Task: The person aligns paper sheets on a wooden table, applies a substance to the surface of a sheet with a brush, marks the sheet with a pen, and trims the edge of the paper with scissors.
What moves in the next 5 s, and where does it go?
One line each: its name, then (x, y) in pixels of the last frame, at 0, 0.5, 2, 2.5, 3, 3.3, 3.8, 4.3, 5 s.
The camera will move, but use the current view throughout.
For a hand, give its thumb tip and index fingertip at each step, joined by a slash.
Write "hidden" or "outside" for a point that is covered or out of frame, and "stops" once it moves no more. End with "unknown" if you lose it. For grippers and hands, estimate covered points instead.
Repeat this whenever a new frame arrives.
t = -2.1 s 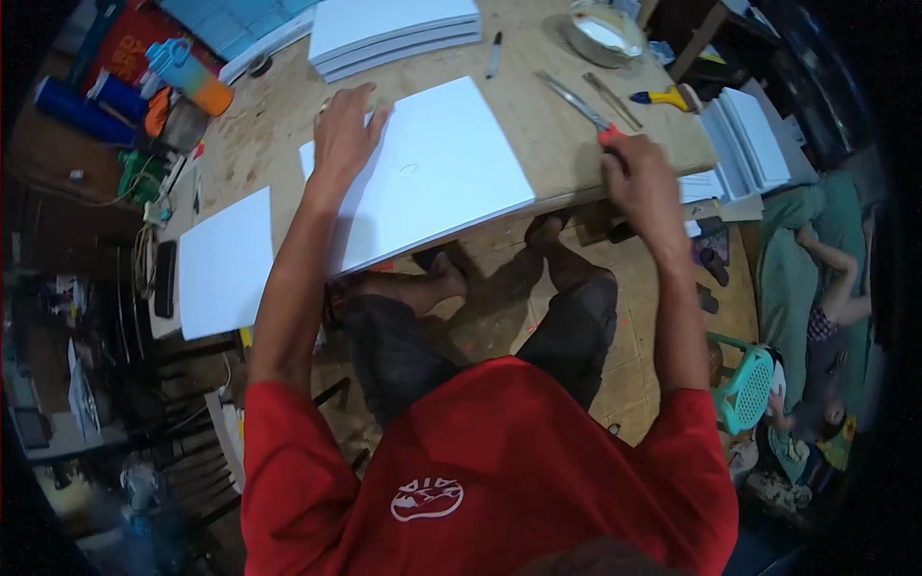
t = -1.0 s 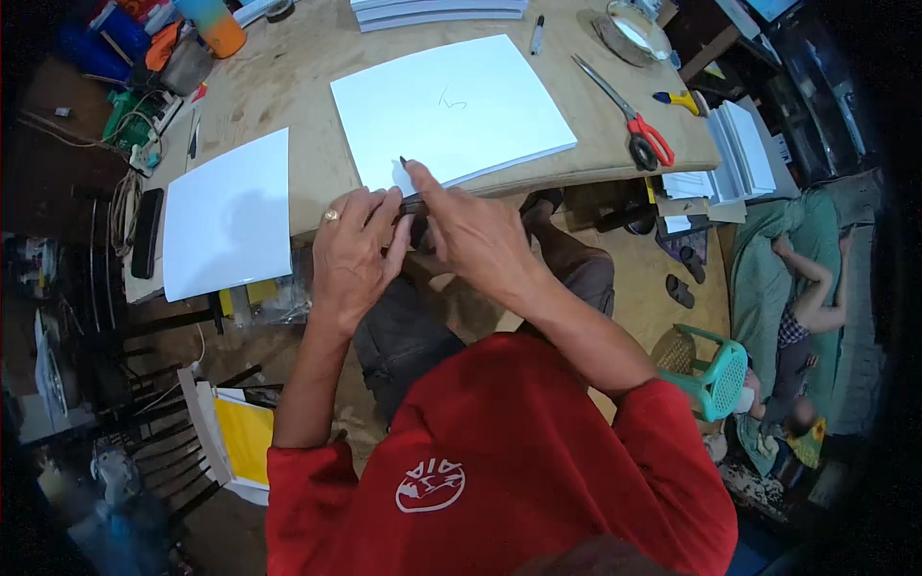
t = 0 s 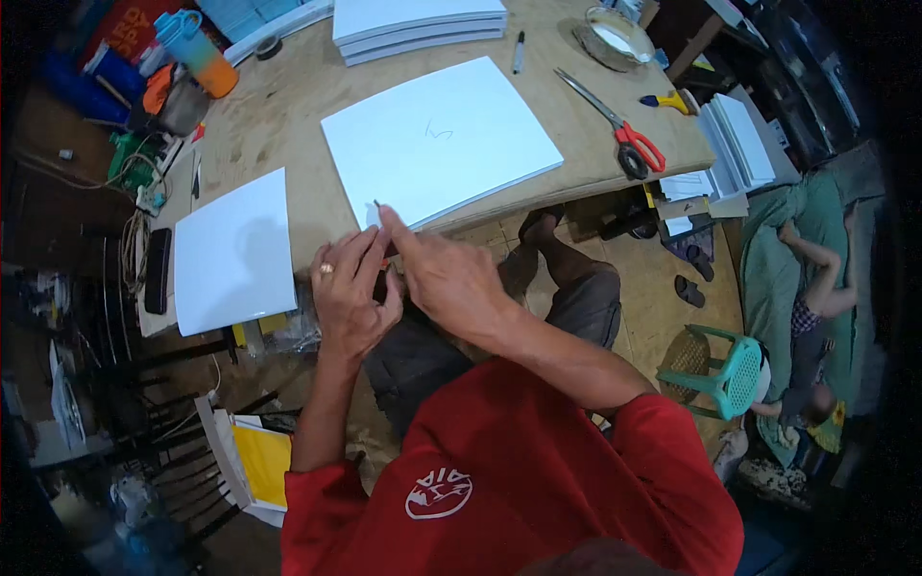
white paper booklet: (441, 141) (441, 141) (512, 134) (445, 207) (494, 192) (495, 192) (496, 192) (496, 192) (483, 191)
red and black scissors: (618, 127) (618, 127) (622, 261) (602, 312) (586, 321) (572, 320) (571, 315) (569, 319) (566, 322)
thin flat brownish tool: (379, 209) (606, 106) hidden (620, 98) stops
left hand: (384, 271)/(382, 234) (380, 258)/(368, 217) (439, 74)/(444, 9) (407, 244)/(399, 228) (550, 244)/(538, 229) (550, 254)/(538, 241) (549, 256)/(541, 243) (554, 258)/(542, 245) (495, 239)/(493, 233)
right hand: (419, 264)/(401, 203) (620, 130)/(617, 102) (600, 287)/(603, 279) (571, 336)/(579, 336) (567, 355)/(556, 357) (562, 358)/(547, 361) (559, 351)/(548, 359) (546, 353)/(555, 367) (544, 356)/(549, 367)

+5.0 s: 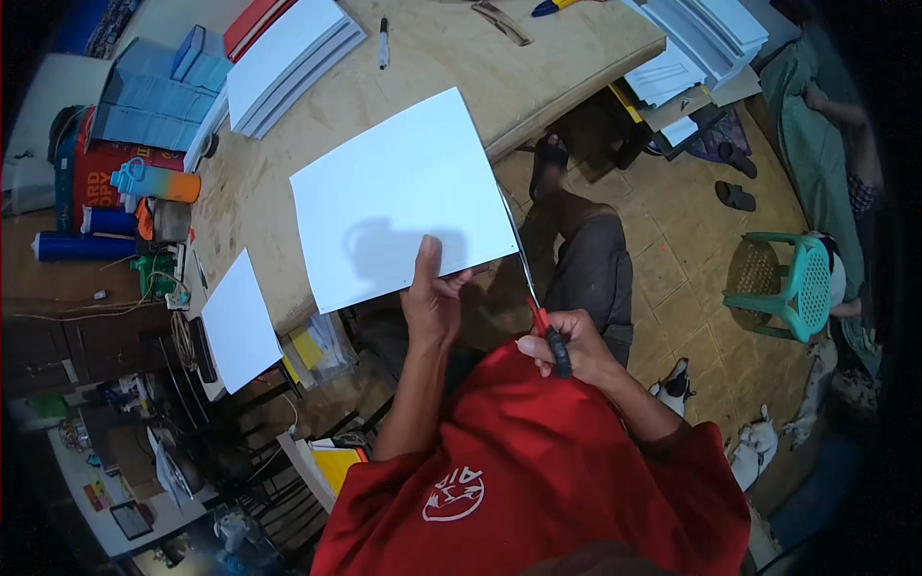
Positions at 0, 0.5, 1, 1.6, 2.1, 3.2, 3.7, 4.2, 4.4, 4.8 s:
white paper booklet: (401, 199) (408, 227) (408, 229) (417, 251) (417, 252) (423, 273) (361, 234) (345, 232) stops
red and black scissors: (534, 302) (534, 300) (539, 304) (540, 302) (538, 305) (534, 296) (571, 269) (546, 292) (529, 303) (493, 316)
left hand: (424, 243)/(433, 232) (441, 274)/(433, 256) (443, 275)/(435, 260) (449, 302)/(443, 285) (449, 306)/(445, 288) (452, 335)/(450, 316) (286, 309)/(321, 292) (314, 345)/(326, 324) (389, 302)/(395, 281) (428, 266)/(418, 251)
right hand: (523, 343)/(536, 352) (517, 339)/(539, 351) (522, 338)/(545, 354) (515, 333)/(527, 342) (519, 337)/(531, 350) (519, 334)/(527, 336) (550, 297)/(564, 315) (529, 332)/(540, 338) (521, 346)/(534, 346) (502, 360)/(513, 363)

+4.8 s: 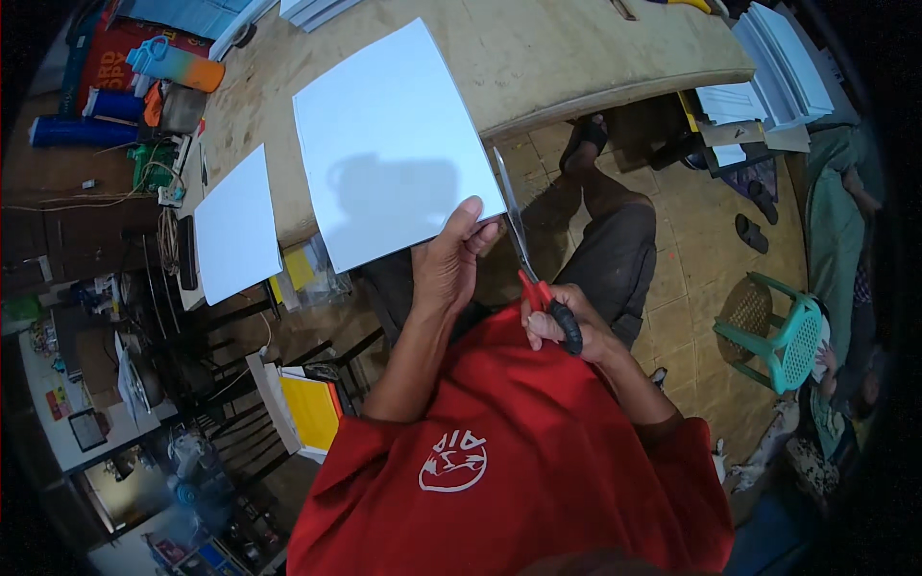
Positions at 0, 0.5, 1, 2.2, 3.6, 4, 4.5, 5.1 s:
white paper booklet: (393, 148) (393, 148) (394, 147) (418, 192) (435, 235) (435, 241) (437, 264) (420, 200)
red and black scissors: (527, 272) (522, 268) (529, 276) (541, 289) (544, 291) (542, 296) (538, 281) (594, 243)
left hand: (474, 202)/(462, 184) (474, 204)/(460, 184) (477, 206)/(463, 186) (445, 273)/(439, 254) (463, 329)/(463, 311) (455, 341)/(462, 324) (454, 366)/(463, 360) (380, 290)/(375, 255)
right hand: (530, 321)/(533, 327) (518, 314)/(530, 327) (514, 316)/(531, 326) (519, 321)/(538, 337) (526, 333)/(529, 330) (525, 336)/(527, 328) (516, 314)/(521, 310) (573, 268)/(580, 291)

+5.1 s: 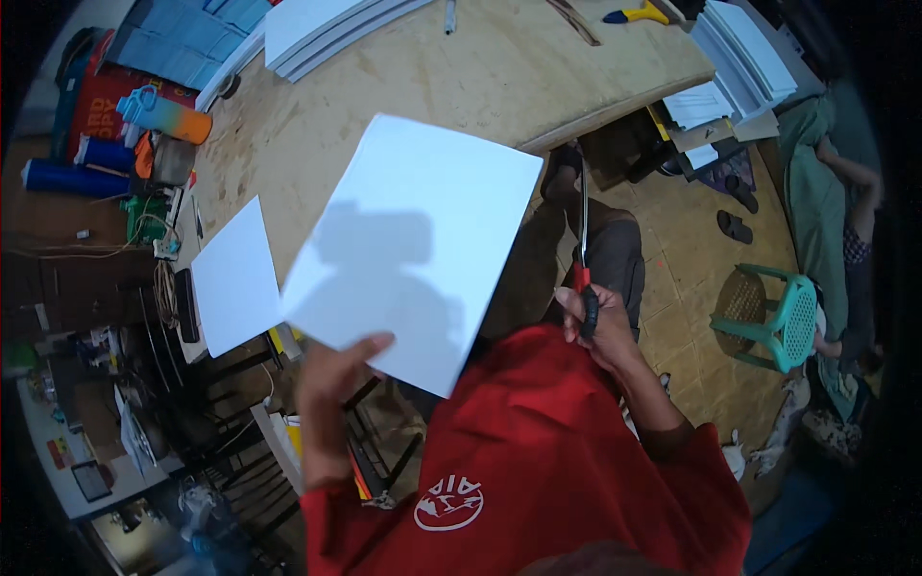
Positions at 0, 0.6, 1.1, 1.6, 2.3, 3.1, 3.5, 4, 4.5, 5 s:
white paper booklet: (413, 245) (385, 187) (403, 190) (403, 191) (402, 193) (415, 228) (416, 227) (417, 235) (430, 264) (430, 267)
red and black scissors: (582, 264) (566, 285) (538, 300) (538, 296) (541, 301) (543, 298) (545, 301) (547, 311) (551, 304) (554, 316)
left hand: (385, 334)/(375, 301) (483, 297)/(481, 262) (490, 222)/(479, 214) (495, 224)/(482, 213) (494, 226)/(480, 212) (463, 280)/(453, 264) (462, 279)/(451, 265) (456, 281)/(450, 269) (468, 322)/(469, 310) (469, 327)/(468, 312)
right hand: (565, 291)/(575, 311) (549, 316)/(559, 326) (543, 347)/(545, 351) (541, 336)/(547, 350) (529, 339)/(544, 350) (531, 334)/(544, 347) (530, 337)/(548, 351) (538, 351)/(551, 361) (540, 344)/(546, 343) (543, 355)/(544, 353)

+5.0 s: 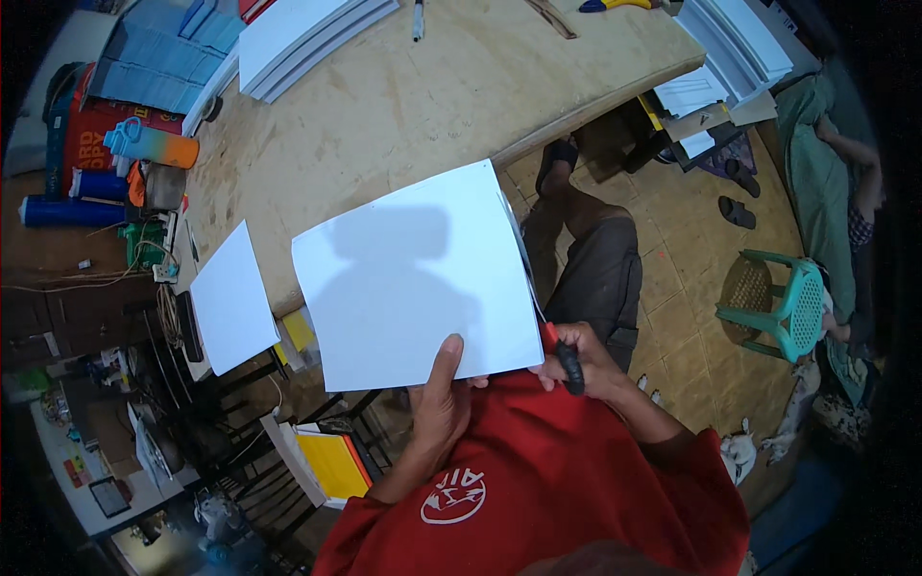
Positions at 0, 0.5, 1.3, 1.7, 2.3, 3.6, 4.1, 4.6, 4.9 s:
white paper booklet: (418, 279) (415, 302) (364, 163) (347, 162) (347, 162) (347, 162) (347, 162) hidden hidden
single white paper sheet: (233, 300) (233, 300) (233, 300) (233, 300) (233, 300) (295, 113) (381, 51) (350, 113) (354, 122)
red and black scissors: (545, 324) (554, 292) (592, 109) (570, 204) (573, 150) hidden (476, 77) stops
left hand: (455, 341)/(455, 325) (439, 365)/(437, 344) (321, 123)/(311, 79) (545, 202)/(548, 189) (444, 226)/(441, 177) (148, 314)/(140, 280) (337, 272)/(288, 241) (325, 278)/(280, 253) (320, 278)/(289, 255)
right hand: (534, 365)/(535, 362) (535, 337)/(550, 340) (581, 162)/(627, 152) (536, 268)/(568, 246) (572, 203)/(575, 183) (485, 68)/(441, 11) (479, 65)/(477, 50) (433, 97)/(439, 86) (424, 104)/(433, 96)

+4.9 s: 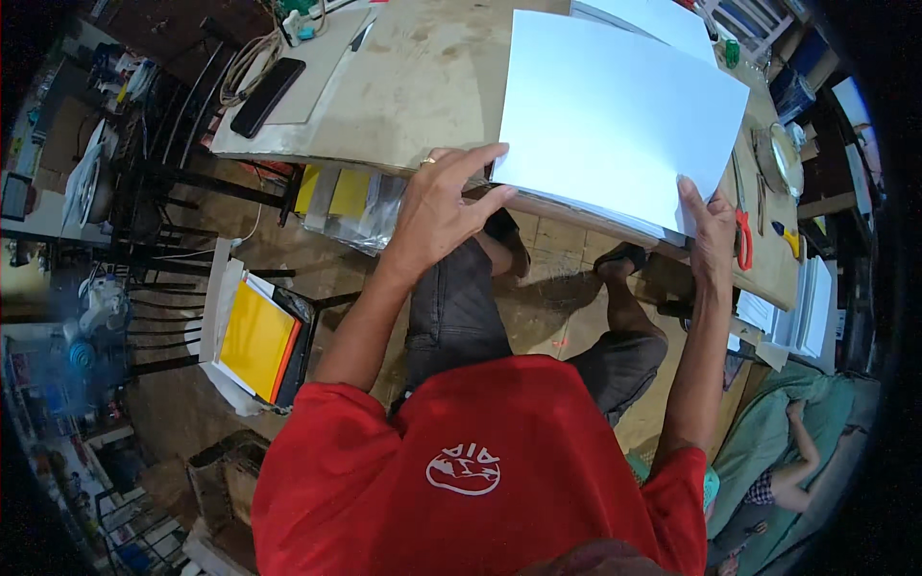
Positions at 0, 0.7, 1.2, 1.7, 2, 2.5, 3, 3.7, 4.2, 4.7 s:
single white paper sheet: (617, 118) (615, 128) (596, 144) (595, 148) (597, 148) (595, 144) (592, 135) (601, 140) stops
left hand: (508, 190)/(502, 145) (507, 187)/(500, 166) (486, 184)/(482, 163) (486, 186)/(479, 164) (485, 184)/(478, 167) (484, 183)/(477, 167) (637, 231)/(648, 220) (503, 183)/(522, 174) (496, 183)/(514, 175) (449, 172)/(449, 163)
right hand: (688, 178)/(683, 173) (680, 180)/(677, 176) (673, 208)/(680, 187) (672, 231)/(681, 222) (673, 250)/(678, 240) (677, 242)/(680, 231) (680, 236)/(683, 221) (685, 234)/(688, 221) (670, 252)/(672, 232) (760, 213)/(769, 206)

